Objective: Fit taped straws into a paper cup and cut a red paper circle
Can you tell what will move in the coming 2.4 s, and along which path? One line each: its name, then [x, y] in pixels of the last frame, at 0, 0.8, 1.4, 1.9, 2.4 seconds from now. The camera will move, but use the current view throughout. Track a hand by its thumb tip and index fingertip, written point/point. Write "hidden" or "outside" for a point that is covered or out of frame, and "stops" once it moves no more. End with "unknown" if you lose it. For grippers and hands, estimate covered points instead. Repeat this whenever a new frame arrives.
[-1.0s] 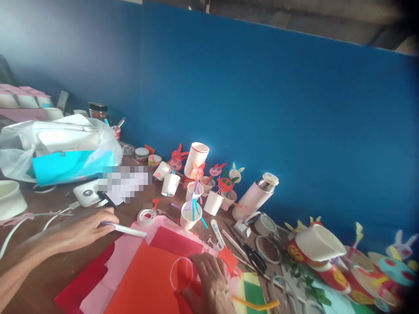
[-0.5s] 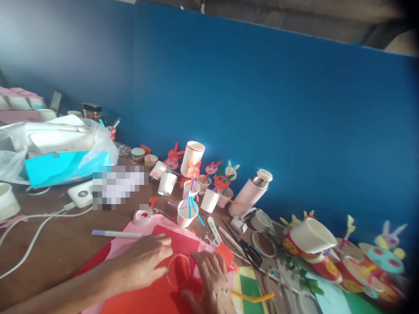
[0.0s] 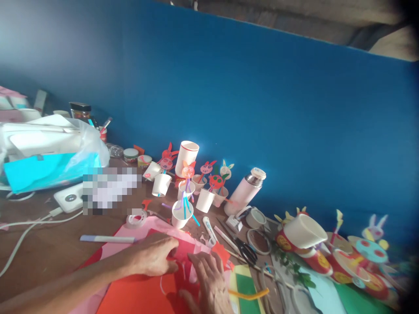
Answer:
red paper sheet with a drawn circle: [145, 291] [165, 243] [180, 202] [178, 181] [176, 130]
left hand: [173, 266]/[171, 261] [154, 192]/[152, 198] [150, 174]/[152, 170] [145, 165]/[147, 160] [152, 153]/[141, 154]
right hand: [184, 290]/[189, 255] [244, 245]/[241, 233] [218, 286]/[217, 287] unknown

